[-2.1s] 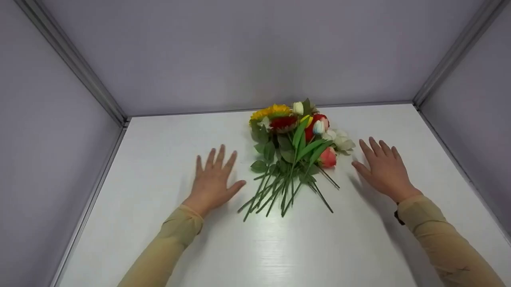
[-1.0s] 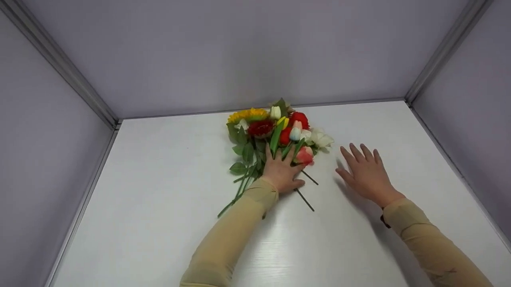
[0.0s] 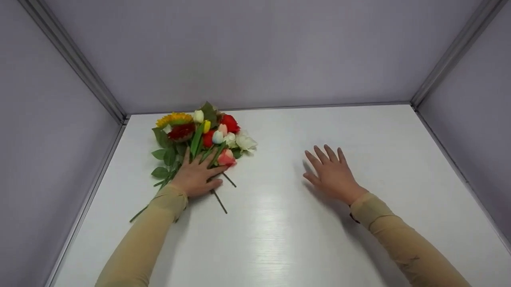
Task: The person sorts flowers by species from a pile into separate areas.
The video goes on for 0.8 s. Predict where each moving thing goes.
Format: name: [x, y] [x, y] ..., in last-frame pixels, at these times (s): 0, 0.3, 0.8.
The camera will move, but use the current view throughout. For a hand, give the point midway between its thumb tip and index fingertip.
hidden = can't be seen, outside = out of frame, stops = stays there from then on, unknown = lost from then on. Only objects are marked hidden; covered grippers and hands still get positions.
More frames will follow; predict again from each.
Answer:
right hand: [306, 162] [306, 160] [268, 170]

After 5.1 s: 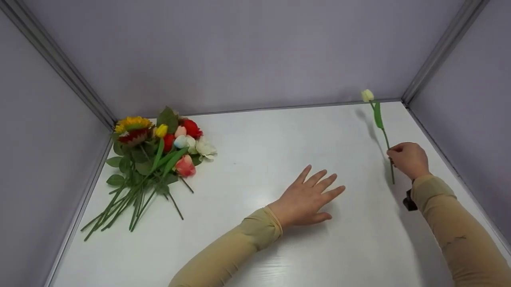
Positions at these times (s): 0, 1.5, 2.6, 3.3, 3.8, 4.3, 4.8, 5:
cream white tulip: [382, 128] [393, 139] stops
blue and white tulip: [164, 160] [164, 160] [164, 160] [164, 160] [164, 161] [165, 160] [207, 150] [227, 150]
right hand: [386, 151] [402, 158] [321, 153] [214, 197] [203, 204] [209, 200] [236, 183] [246, 181]

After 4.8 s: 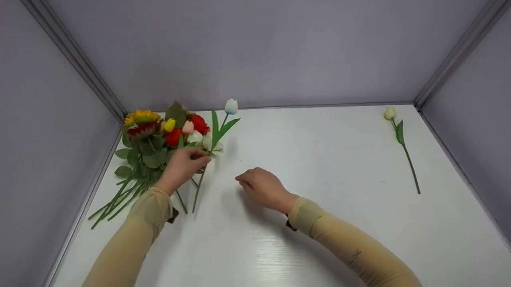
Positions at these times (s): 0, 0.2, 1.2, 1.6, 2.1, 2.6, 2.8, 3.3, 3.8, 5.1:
blue and white tulip: [213, 146] [233, 147] [281, 144] [284, 146] [318, 136] [380, 134] [387, 138] [389, 140] stops
left hand: [212, 158] [233, 158] [284, 154] [287, 156] [309, 170] [354, 202] [360, 210] unknown
right hand: [240, 180] [251, 178] [286, 180] [287, 179] [325, 166] [388, 161] [397, 165] [402, 164] [404, 164] [307, 168]

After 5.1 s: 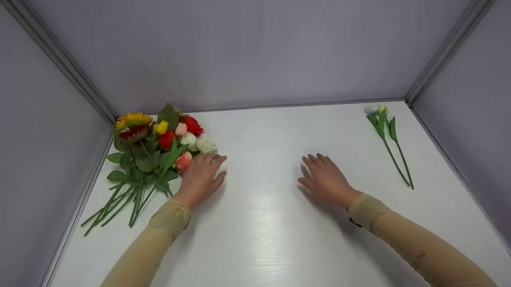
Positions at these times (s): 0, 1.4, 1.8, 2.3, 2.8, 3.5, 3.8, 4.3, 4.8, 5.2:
pale pink tulip: [169, 160] [169, 161] [175, 161] [224, 145] [270, 139] [277, 143] [282, 142] [345, 128] [372, 139] [374, 143]
left hand: [227, 163] [163, 179] [172, 175] [226, 155] [272, 147] [281, 151] [285, 151] [328, 191] [351, 209] unknown
right hand: [302, 167] [220, 203] [234, 193] [253, 183] [276, 175] [282, 178] [290, 174] [357, 157] [388, 164] [391, 165]

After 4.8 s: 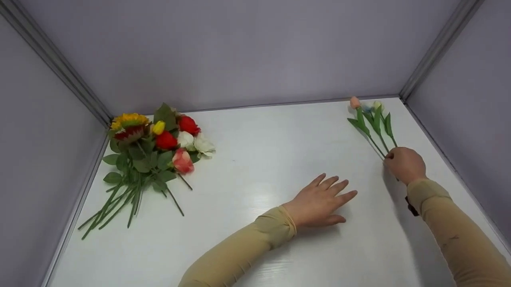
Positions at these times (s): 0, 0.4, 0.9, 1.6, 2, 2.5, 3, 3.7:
dark red flower: [141, 153] [141, 153] [141, 153] [141, 153] [141, 153] [141, 153] [144, 152] [144, 141]
right hand: [385, 159] [387, 160] [386, 158] [328, 153] [264, 176] [202, 203] [204, 208] [215, 196]

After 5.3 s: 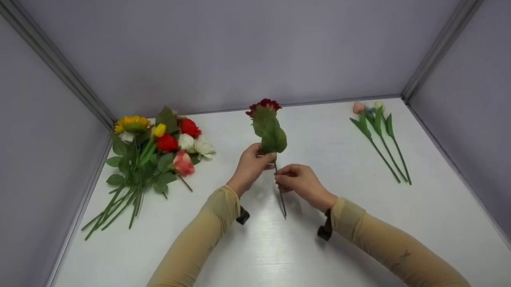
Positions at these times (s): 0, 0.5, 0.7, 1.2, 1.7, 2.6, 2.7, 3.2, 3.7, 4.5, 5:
dark red flower: [272, 143] [312, 125] [322, 125] [318, 134] stops
yellow sunflower: [135, 140] [135, 140] [135, 140] [135, 140] [135, 140] [135, 140] [135, 140] [135, 140] [135, 142] [137, 138] [175, 126]
left hand: [274, 149] [290, 168] [303, 179] unknown
right hand: [276, 175] [316, 151] [326, 147] [323, 153] [324, 152] [270, 163] [260, 169] [202, 207] [201, 214] [210, 209] [229, 188]

